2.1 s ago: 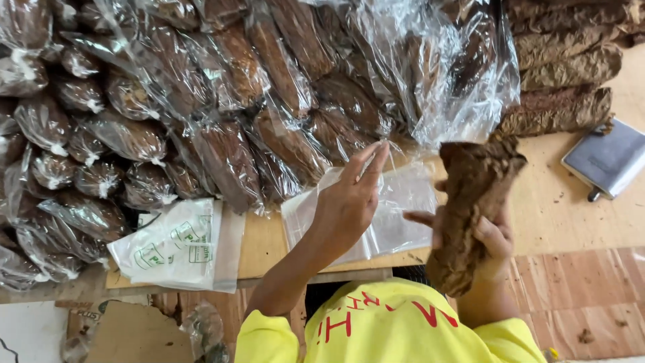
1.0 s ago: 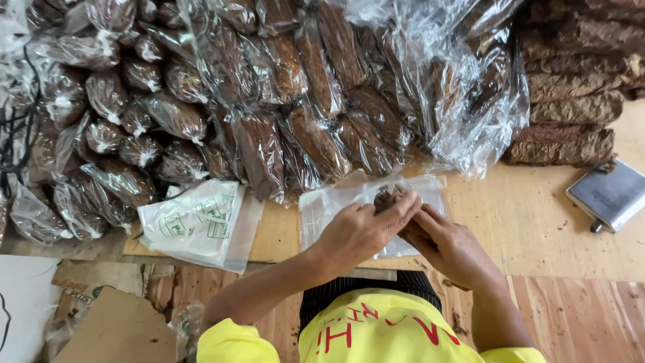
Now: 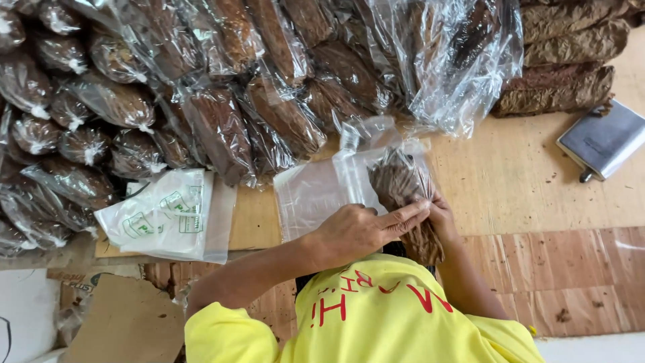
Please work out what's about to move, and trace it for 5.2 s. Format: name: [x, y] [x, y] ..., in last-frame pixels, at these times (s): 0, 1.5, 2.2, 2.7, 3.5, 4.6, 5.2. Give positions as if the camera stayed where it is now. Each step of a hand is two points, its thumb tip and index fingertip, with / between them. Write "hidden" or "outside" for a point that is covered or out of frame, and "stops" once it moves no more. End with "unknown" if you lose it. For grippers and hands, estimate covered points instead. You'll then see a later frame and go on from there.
rolled bundle of dried tobacco leaves: [407, 207] [395, 194] [389, 180] [371, 185] [339, 175] [331, 175] [307, 160]
clear plastic bag: [388, 166] [379, 163] [390, 181] [385, 193] [355, 180] [344, 180] [327, 167]
left hand: [394, 224]/[426, 214] [380, 228]/[424, 219] [409, 264]/[445, 257] [363, 176]/[351, 162] [324, 146]/[283, 121] [352, 168]/[340, 166] [335, 158]/[333, 159]
right hand: [412, 204]/[404, 194] [384, 179]/[390, 166] [377, 180]/[377, 163] [367, 184]/[372, 162] [363, 221]/[365, 171] [364, 206]/[369, 184] [367, 208]/[371, 169]

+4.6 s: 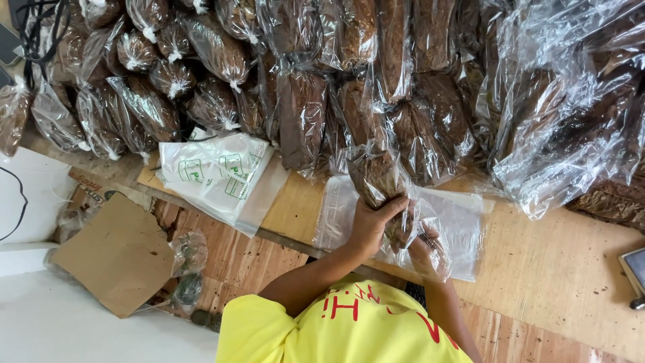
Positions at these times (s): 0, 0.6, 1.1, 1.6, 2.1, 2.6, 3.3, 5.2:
rolled bundle of dried tobacco leaves: [383, 197] [368, 174] [350, 152] [397, 194] [406, 207] [394, 221] [409, 202] hidden
clear plastic bag: [393, 207] [384, 188] [369, 169] [394, 187] [401, 197] [390, 215] [434, 202] [409, 287]
left hand: [414, 201]/[400, 193] [400, 184]/[395, 184] [388, 165]/[386, 162] [416, 179]/[402, 171] [360, 132]/[360, 129] [415, 237]/[454, 234] [388, 218]/[404, 192] unknown
right hand: [397, 237]/[411, 218] [406, 242]/[422, 207] [466, 235]/[515, 206] [403, 243]/[415, 216] [416, 254]/[426, 226] [416, 264]/[416, 239] [571, 228]/[576, 206] [406, 284]/[384, 281]

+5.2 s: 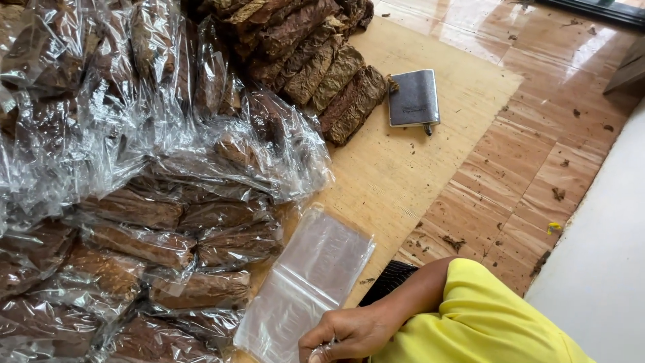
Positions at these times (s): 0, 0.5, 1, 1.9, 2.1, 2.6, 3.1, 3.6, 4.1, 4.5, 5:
rolled bundle of dried tobacco leaves: hidden hidden hidden hidden hidden hidden hidden [359, 240] [289, 316] [331, 348] [327, 329]
clear plastic bag: [322, 353] [333, 347] [305, 338] [349, 354] [352, 351] [347, 330] [307, 316] [355, 241] [293, 311] [327, 345] [324, 326]
right hand: [313, 360]/outside [313, 328]/[316, 346] [372, 344]/[339, 350] [364, 349]/[367, 346] [359, 342]/[370, 332] [355, 299]/[356, 311] [324, 300]/[318, 298] [303, 262]/[294, 255] [320, 309]/[315, 303] [316, 340]/[306, 333] [319, 309]/[309, 309]

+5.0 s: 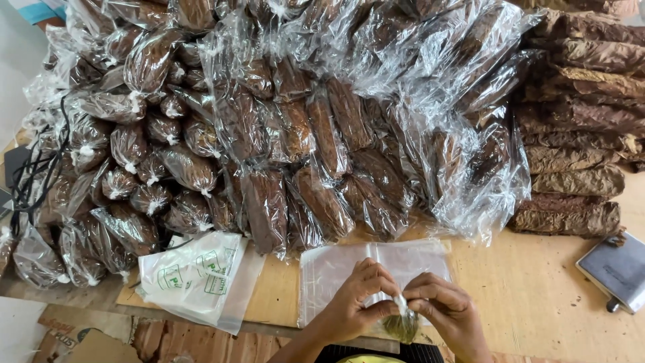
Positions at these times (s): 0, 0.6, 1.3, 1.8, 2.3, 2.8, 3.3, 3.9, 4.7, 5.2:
rolled bundle of dried tobacco leaves: [400, 324] [400, 330] [385, 329] [378, 333] [376, 335] [376, 332] [366, 291] [382, 263] [393, 249] [397, 257]
clear plastic bag: [400, 320] [401, 326] [387, 326] [380, 329] [377, 331] [376, 327] [364, 287] [378, 259] [393, 246] [397, 254]
left hand: [402, 310]/[401, 302] [407, 308]/[411, 305] [403, 294]/[401, 292] [394, 293]/[394, 287] [391, 289]/[394, 294] [380, 285]/[380, 286] [341, 255]/[349, 240] [371, 257]/[352, 208] [372, 250]/[359, 234] [378, 262]/[362, 236]
right hand: [410, 305]/[401, 297] [412, 313]/[414, 312] [408, 299]/[404, 295] [402, 290]/[398, 291] [397, 290]/[397, 288] [392, 294]/[389, 273] [367, 331]/[369, 279] [389, 296]/[395, 271] [467, 248]/[440, 238] [457, 249]/[454, 250]

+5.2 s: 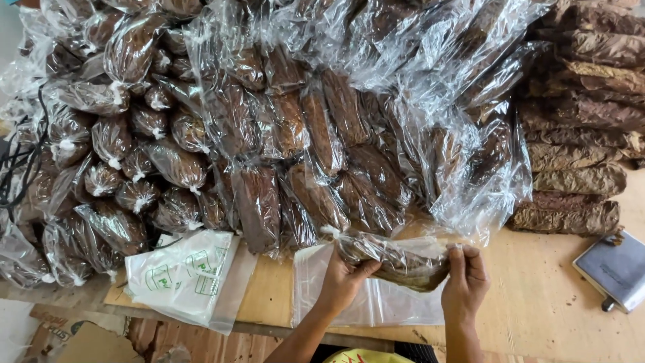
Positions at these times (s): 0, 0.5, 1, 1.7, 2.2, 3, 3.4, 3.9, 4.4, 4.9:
rolled bundle of dried tobacco leaves: [395, 260] [374, 229] [379, 234] [378, 242] [382, 235] [417, 290] [424, 320] hidden hidden hidden
clear plastic bag: [395, 257] [378, 224] [379, 232] [379, 238] [380, 232] [415, 288] [427, 317] hidden hidden hidden
left hand: [375, 266]/[359, 238] [348, 234]/[346, 225] [352, 238]/[344, 228] [357, 249]/[344, 229] [357, 239]/[339, 224] [377, 287]/[382, 265] [390, 303]/[390, 294] [311, 81]/[283, 47] [391, 282]/[398, 265] [403, 302]/[393, 261]
right hand: [457, 252]/[454, 253] [414, 252]/[406, 259] [437, 268]/[427, 236] [446, 219]/[443, 219] [411, 246]/[429, 241] [484, 270]/[466, 270] [489, 269]/[477, 271] [476, 273]/[472, 272] [472, 283]/[467, 287] [389, 341]/[417, 301]

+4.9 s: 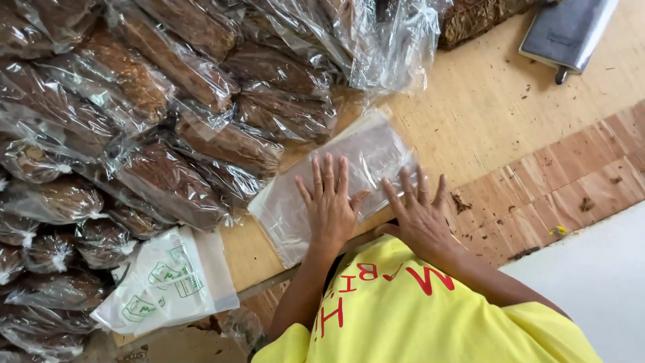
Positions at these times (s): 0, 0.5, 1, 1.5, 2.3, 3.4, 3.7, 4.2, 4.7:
clear plastic bag: [338, 187] [336, 186] [342, 188] [335, 189] [333, 186] [337, 188] [329, 188] [334, 190] [381, 179]
left hand: [369, 191]/[343, 158] [362, 193]/[343, 177] [366, 193]/[346, 160] [367, 193]/[347, 160] [367, 191]/[345, 166] [366, 191]/[335, 157] [365, 190]/[337, 158] [372, 205]/[328, 172] [304, 219]/[299, 219]
right hand: [375, 228]/[383, 180] [375, 190]/[392, 147] [400, 159]/[407, 127] [379, 172]/[392, 130] [371, 173]/[371, 170] [381, 140]/[377, 129] [371, 136]/[369, 145] [347, 200]/[343, 197] [470, 121]/[467, 120]

